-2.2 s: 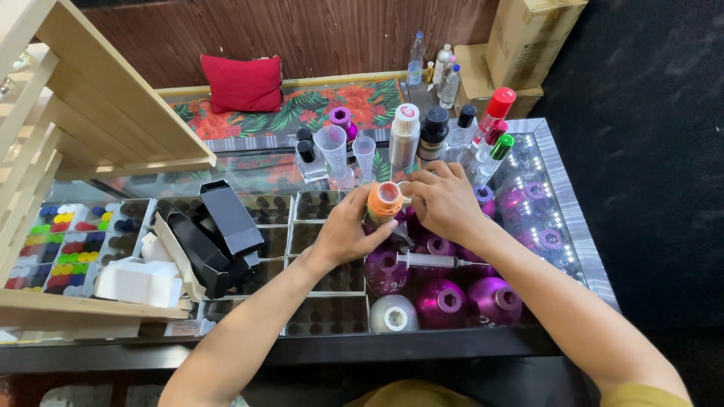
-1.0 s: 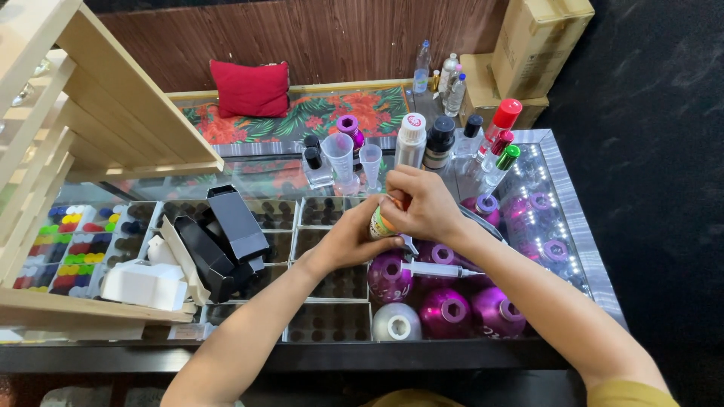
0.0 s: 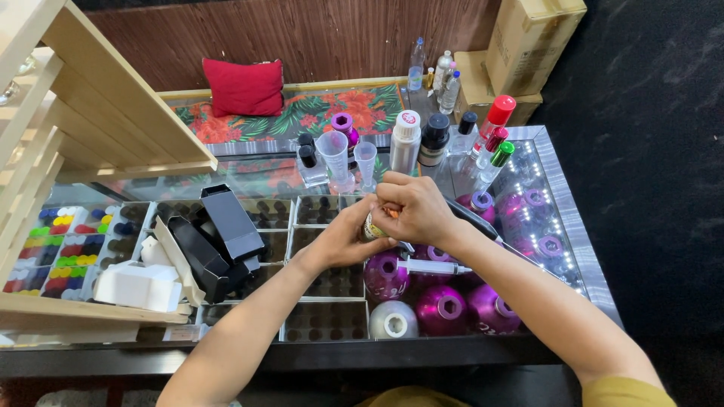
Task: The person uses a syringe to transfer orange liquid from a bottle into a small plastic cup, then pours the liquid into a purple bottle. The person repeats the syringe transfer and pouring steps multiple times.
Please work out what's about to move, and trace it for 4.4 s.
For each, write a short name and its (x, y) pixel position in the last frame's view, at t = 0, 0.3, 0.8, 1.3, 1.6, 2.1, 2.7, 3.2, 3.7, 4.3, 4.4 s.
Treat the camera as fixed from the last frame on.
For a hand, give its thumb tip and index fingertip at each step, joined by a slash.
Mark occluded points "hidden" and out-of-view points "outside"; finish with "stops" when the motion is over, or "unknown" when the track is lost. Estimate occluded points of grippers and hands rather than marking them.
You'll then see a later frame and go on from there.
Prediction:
small clear bottle stopper: hidden hidden (395, 201) (391, 198) (408, 181) hidden hidden hidden hidden hidden hidden
plastic syringe with long needle: (431, 267) (431, 267) (431, 267) (431, 267) (431, 267) (431, 267) (431, 267) (431, 267) (431, 267) (435, 197) (460, 158)
left hand: (398, 243)/(393, 209) (396, 243)/(394, 208) (400, 237)/(394, 196) (399, 236)/(391, 195) (399, 233)/(389, 197) stops
right hand: (376, 203)/(404, 211) (375, 204)/(403, 211) (397, 209)/(399, 204) (396, 206)/(396, 208) (417, 182)/(416, 182) (419, 212)/(423, 206) (427, 199)/(423, 179) (421, 262)/(429, 239) (425, 217)/(440, 196) (437, 190)/(429, 192) (470, 149)/(454, 144)

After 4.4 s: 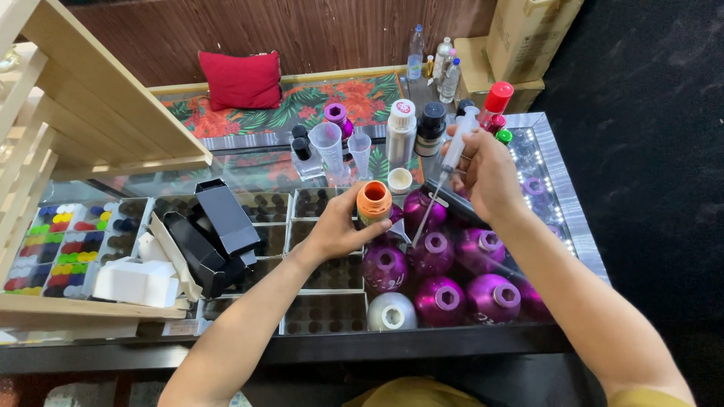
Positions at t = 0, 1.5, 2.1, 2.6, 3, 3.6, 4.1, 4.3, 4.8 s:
orange bottle with label: (374, 202) (381, 214) (383, 216) stops
plastic syringe with long needle: (456, 147) (440, 166) (440, 170) (443, 170) (445, 170) (445, 175) stops
left hand: (391, 224)/(383, 193) (395, 239)/(391, 207) (397, 241)/(394, 208) stops
right hand: (466, 137)/(450, 133) (468, 145)/(438, 145) (468, 148)/(436, 157) (473, 148)/(438, 160) (476, 147)/(438, 163) (484, 147)/(439, 165) (488, 146)/(440, 167) stops

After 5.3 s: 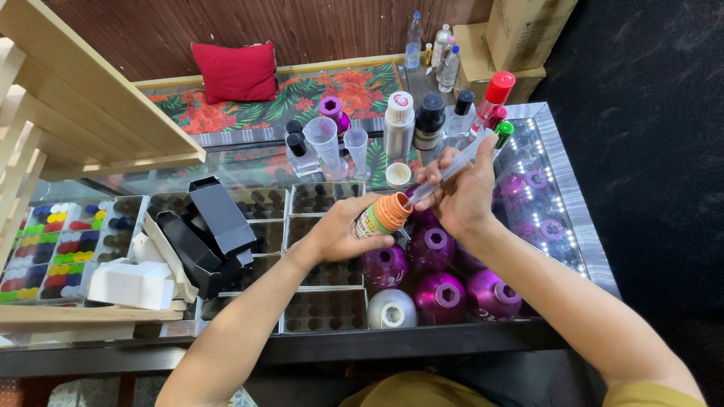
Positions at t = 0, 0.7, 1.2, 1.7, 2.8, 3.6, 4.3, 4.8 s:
plastic syringe with long needle: (442, 175) (442, 176) (443, 176) (443, 165) (463, 150) (464, 148) stops
small clear plastic measuring cup: (356, 149) (356, 149) (356, 149) (356, 149) (356, 149) (356, 149) (356, 149) (355, 172)
left hand: (397, 243)/(397, 205) (398, 243)/(397, 206) (398, 243)/(397, 206) (396, 239)/(395, 202) (394, 233)/(391, 195) (352, 203)/(383, 183) (367, 199)/(368, 179) (365, 192)/(344, 205)
right hand: (498, 138)/(442, 165) (504, 140)/(444, 166) (505, 138)/(444, 167) (491, 133)/(439, 155) (505, 120)/(477, 129) (510, 122)/(476, 128) (510, 122)/(475, 129) (512, 123)/(480, 124)

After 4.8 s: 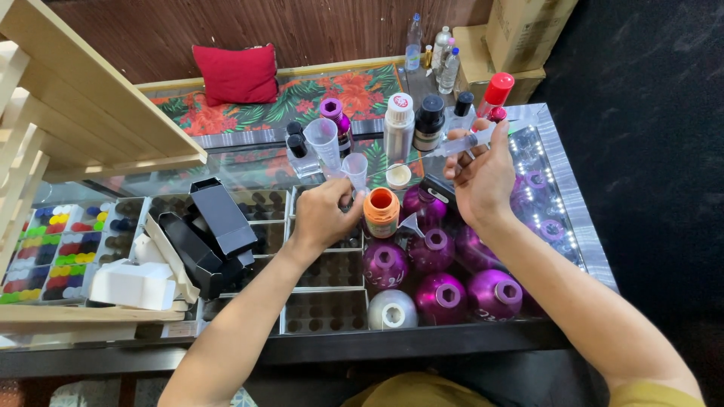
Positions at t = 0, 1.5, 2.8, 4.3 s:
plastic syringe with long needle: (459, 145) (436, 148) (443, 141) (444, 141)
small clear plastic measuring cup: (354, 173) (351, 184) (345, 181) (344, 185)
left hand: (365, 193)/(344, 206) (341, 180)/(357, 173) (332, 181)/(352, 164) (324, 178)/(357, 173)
right hand: (510, 124)/(479, 125) (462, 133)/(514, 111) (481, 126)/(519, 110) (482, 127)/(513, 112)

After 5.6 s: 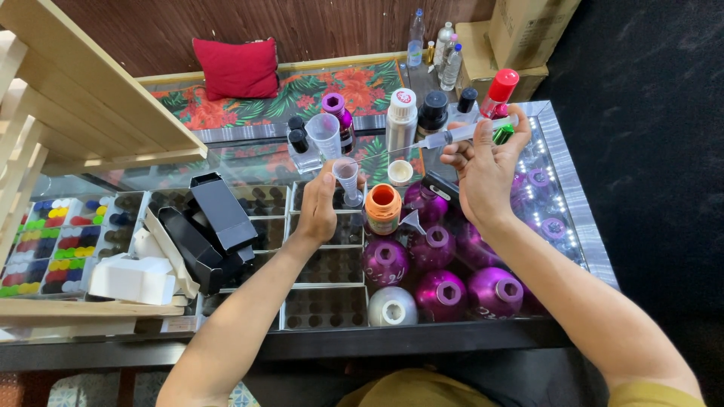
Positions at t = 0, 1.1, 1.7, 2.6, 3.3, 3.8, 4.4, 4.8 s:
left hand: (329, 172)/(361, 175) (326, 171)/(360, 170) (324, 171)/(361, 169) (328, 171)/(362, 168) (361, 190)/(361, 165) (367, 191)/(361, 179) (369, 200)/(348, 207) (368, 194)/(347, 203)

